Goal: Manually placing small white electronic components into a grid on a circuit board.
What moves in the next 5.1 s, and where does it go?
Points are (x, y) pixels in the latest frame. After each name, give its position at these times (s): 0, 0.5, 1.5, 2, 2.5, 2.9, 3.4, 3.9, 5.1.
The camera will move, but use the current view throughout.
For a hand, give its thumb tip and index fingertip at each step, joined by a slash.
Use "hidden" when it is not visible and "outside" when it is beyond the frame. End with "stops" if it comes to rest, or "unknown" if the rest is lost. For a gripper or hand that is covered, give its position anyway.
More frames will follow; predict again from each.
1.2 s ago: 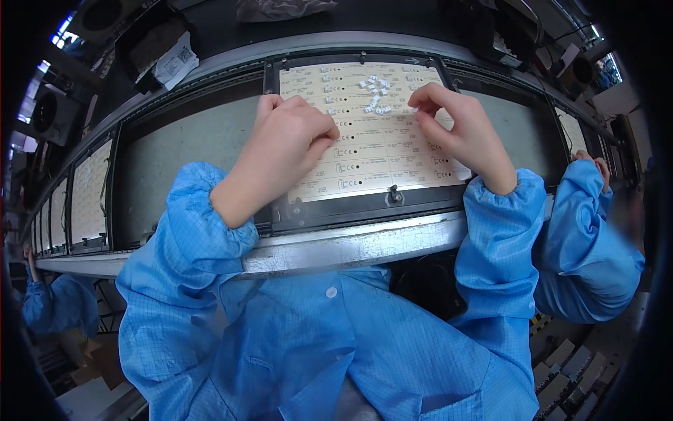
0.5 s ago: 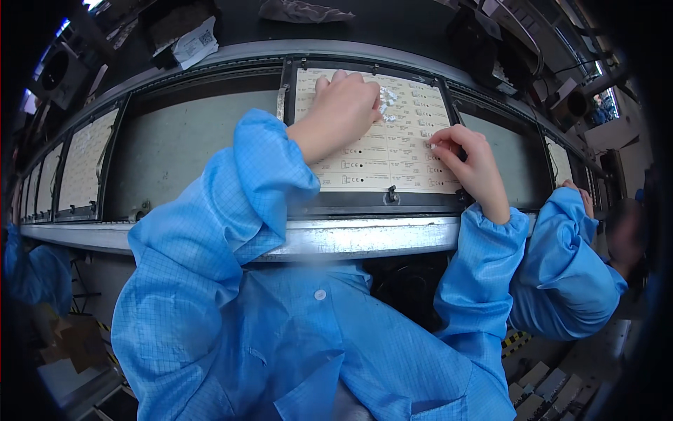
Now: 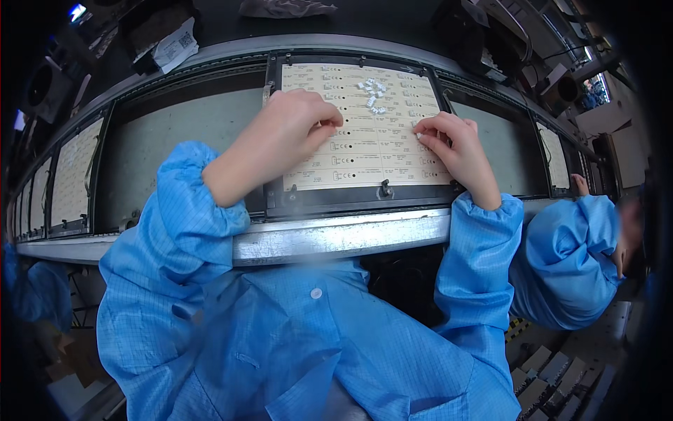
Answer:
small white component: hidden hidden hidden (419, 112) (432, 150) (431, 146) (432, 144) (434, 146) hidden
left hand: (331, 127)/(333, 121) (334, 136)/(334, 131) (344, 147)/(345, 142) (338, 142)/(336, 139) (373, 99)/(379, 98) (376, 93)/(378, 95) (370, 92)/(376, 92) (371, 95)/(368, 92) (330, 160)/(337, 154)
right hand: (424, 139)/(420, 134) (431, 136)/(431, 117) (413, 111)/(409, 100) (423, 116)/(418, 102) (438, 152)/(434, 143) (435, 149)/(431, 142) (437, 148)/(433, 140) (437, 145)/(440, 140) (410, 103)/(402, 95)

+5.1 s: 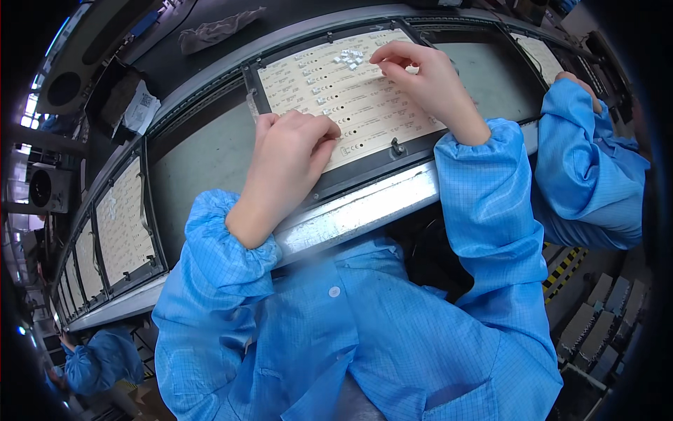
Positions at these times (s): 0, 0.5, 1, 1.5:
small white component: (379, 65) (388, 71) (431, 105) (439, 104)
left hand: (329, 144)/(333, 136) (312, 131)/(310, 129) (332, 141)/(332, 133) (336, 137)/(340, 135)
right hand: (384, 65)/(374, 60) (399, 74)/(388, 66) (437, 109)/(428, 98) (446, 107)/(436, 95)

